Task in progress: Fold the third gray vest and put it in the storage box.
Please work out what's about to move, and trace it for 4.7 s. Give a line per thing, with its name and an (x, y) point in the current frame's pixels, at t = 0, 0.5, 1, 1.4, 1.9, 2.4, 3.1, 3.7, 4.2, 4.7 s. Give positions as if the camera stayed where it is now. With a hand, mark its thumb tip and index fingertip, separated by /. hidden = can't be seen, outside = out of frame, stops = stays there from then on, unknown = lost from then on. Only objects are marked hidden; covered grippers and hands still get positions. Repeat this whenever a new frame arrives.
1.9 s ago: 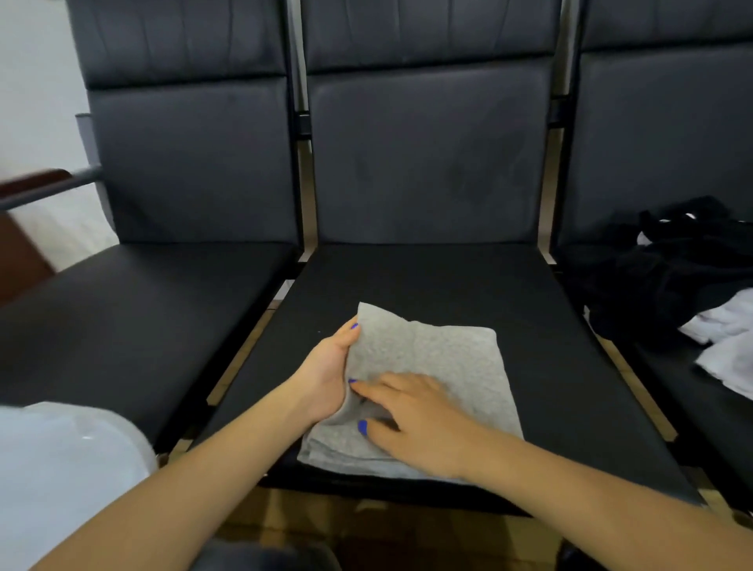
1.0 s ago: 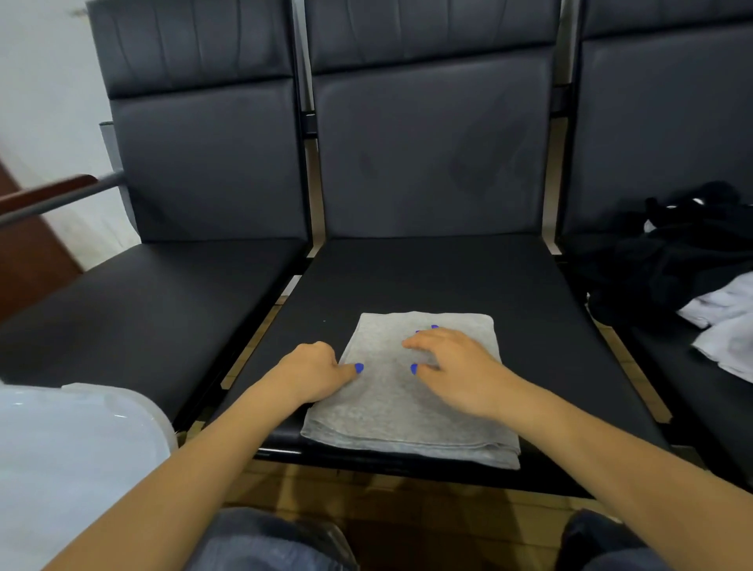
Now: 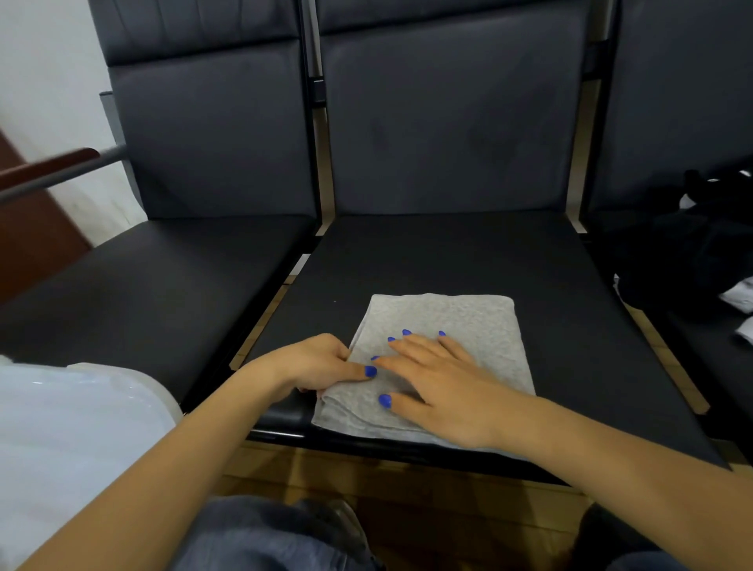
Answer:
gray vest: (429, 367) (419, 366) (417, 378) (416, 380) (414, 374) (420, 368) (363, 313) outside outside outside
left hand: (380, 368)/(353, 383) (347, 369)/(338, 370) (327, 351)/(317, 346) (333, 331)/(323, 345) (363, 327)/(331, 349) (367, 333)/(329, 339) (327, 240)/(360, 262) outside outside outside
right hand: (381, 395)/(369, 351) (373, 421)/(354, 365) (419, 289)/(411, 277) (386, 302)/(397, 302) (388, 288)/(388, 293) (444, 256)/(473, 232) (416, 364)/(426, 351) outside outside outside

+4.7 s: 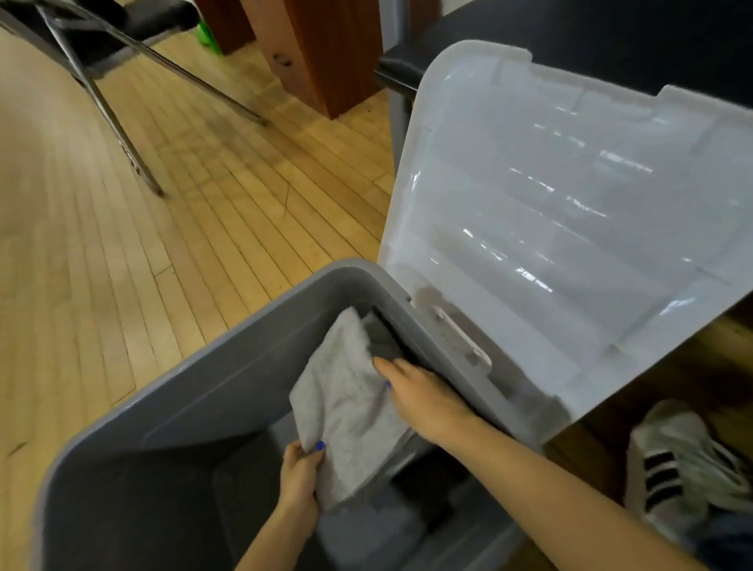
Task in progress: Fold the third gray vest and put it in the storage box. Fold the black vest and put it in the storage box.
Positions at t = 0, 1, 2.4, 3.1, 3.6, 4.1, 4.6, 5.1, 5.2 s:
left hand: (322, 448)/(318, 444) (379, 378)/(369, 332) unknown
right hand: (394, 383)/(374, 350) (407, 408)/(395, 374) unknown

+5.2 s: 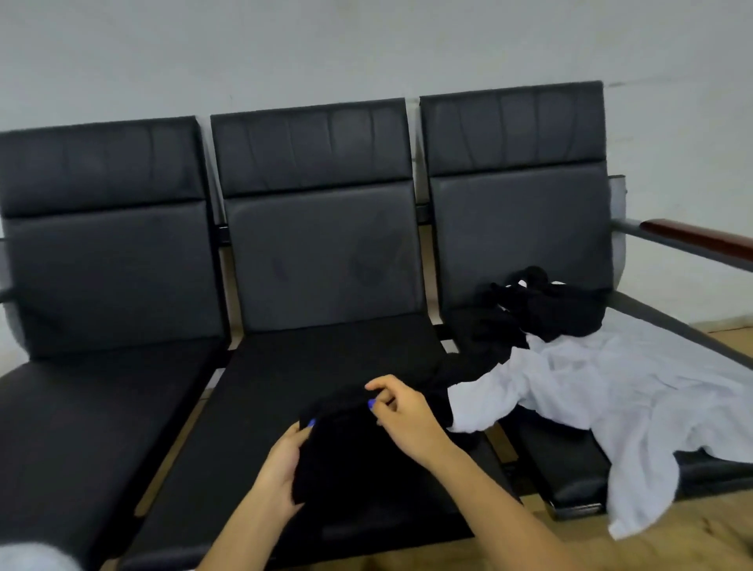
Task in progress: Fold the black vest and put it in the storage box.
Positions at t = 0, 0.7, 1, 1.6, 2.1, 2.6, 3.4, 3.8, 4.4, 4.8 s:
black vest: (365, 438) (378, 416) (362, 402) (325, 420) (322, 422) (326, 422) (320, 425) (302, 449) (326, 486) (329, 468)
crumpled white vest: (524, 383) (524, 383) (513, 371) (461, 376) (505, 378) (517, 371) (496, 401) stops
left hand: (324, 423)/(332, 413) (289, 421)/(291, 406) (234, 397)/(236, 386) (191, 426)/(204, 408) (166, 429)/(181, 421) (228, 421)/(168, 422) (298, 412)/(298, 419) (266, 431)/(288, 437) (320, 448)/(332, 456) (302, 385)/(291, 373)
right hand: (373, 402)/(363, 391) (438, 435)/(427, 423) (487, 418)/(496, 406) (437, 415)/(441, 388) (529, 389)/(535, 393) (558, 386)/(558, 376) (402, 412)/(400, 387) (398, 418)/(393, 418) (366, 470)/(364, 465) (371, 449)/(365, 449)

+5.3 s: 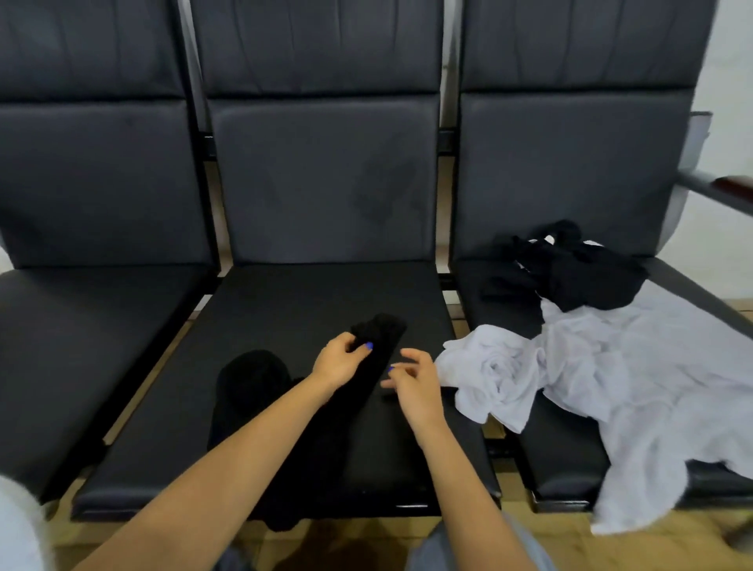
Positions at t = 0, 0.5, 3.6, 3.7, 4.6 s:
black vest: (312, 430) (306, 452) (322, 356) (340, 362) (351, 352)
left hand: (369, 344)/(362, 348) (280, 357)/(322, 369) unknown
right hand: (396, 372)/(400, 352) (371, 376)/(387, 354) (441, 27)/(376, 15) (484, 13)/(428, 27) (419, 156)/(414, 151)

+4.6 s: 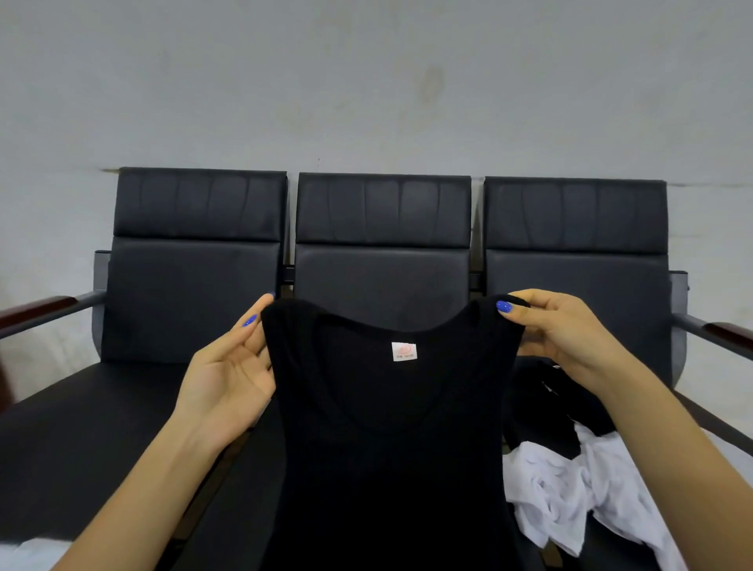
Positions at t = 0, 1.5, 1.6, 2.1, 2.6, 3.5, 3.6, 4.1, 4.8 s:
black vest: (394, 465) (370, 528) (370, 528) (370, 528) (363, 530) (366, 516) (367, 516) (376, 528) (383, 533)
crumpled white vest: (551, 494) (551, 494) (551, 494) (617, 526) (600, 529) stops
left hand: (259, 329)/(275, 294) (308, 392)/(301, 375) (301, 427)/(294, 404) (270, 521)/(246, 538) (225, 491)/(216, 494) (221, 483)/(224, 457) (232, 482)/(227, 461) (285, 517)/(267, 481) (284, 523)/(262, 482)
right hand: (495, 310)/(488, 306) (445, 416)/(445, 408) (467, 445)/(467, 434) (559, 509)/(564, 495) (478, 478)/(486, 489) (503, 478)/(504, 438) (499, 474)/(507, 441) (488, 529)/(521, 545) (524, 546)/(528, 535)

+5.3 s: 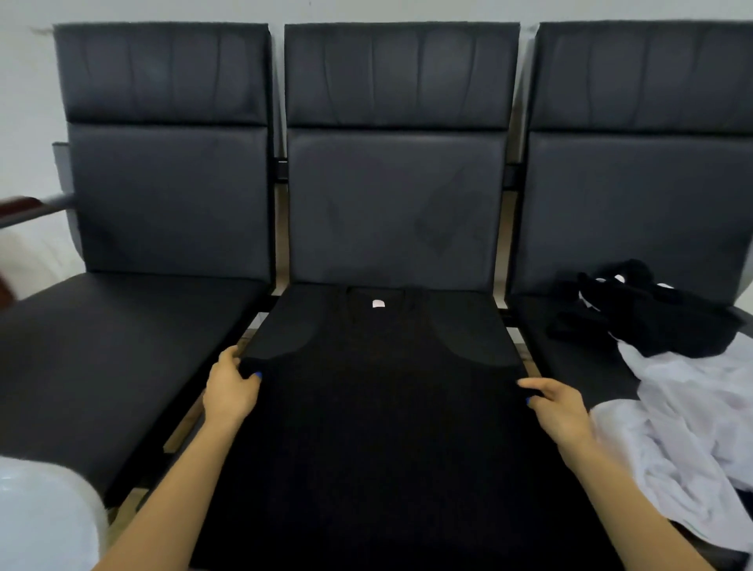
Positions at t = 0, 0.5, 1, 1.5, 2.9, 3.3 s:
black vest: (382, 436) (380, 426) (379, 442) (378, 453) (385, 380) (382, 367)
left hand: (257, 376)/(235, 347) (220, 387)/(222, 348) (294, 455)/(290, 414) (251, 466)/(275, 434) (344, 290)/(339, 283) (335, 270)/(335, 270)
right hand: (532, 405)/(515, 384) (540, 400)/(542, 383) (462, 402)/(464, 375) (488, 425)/(494, 392) (419, 302)/(424, 295) (427, 280)/(431, 277)

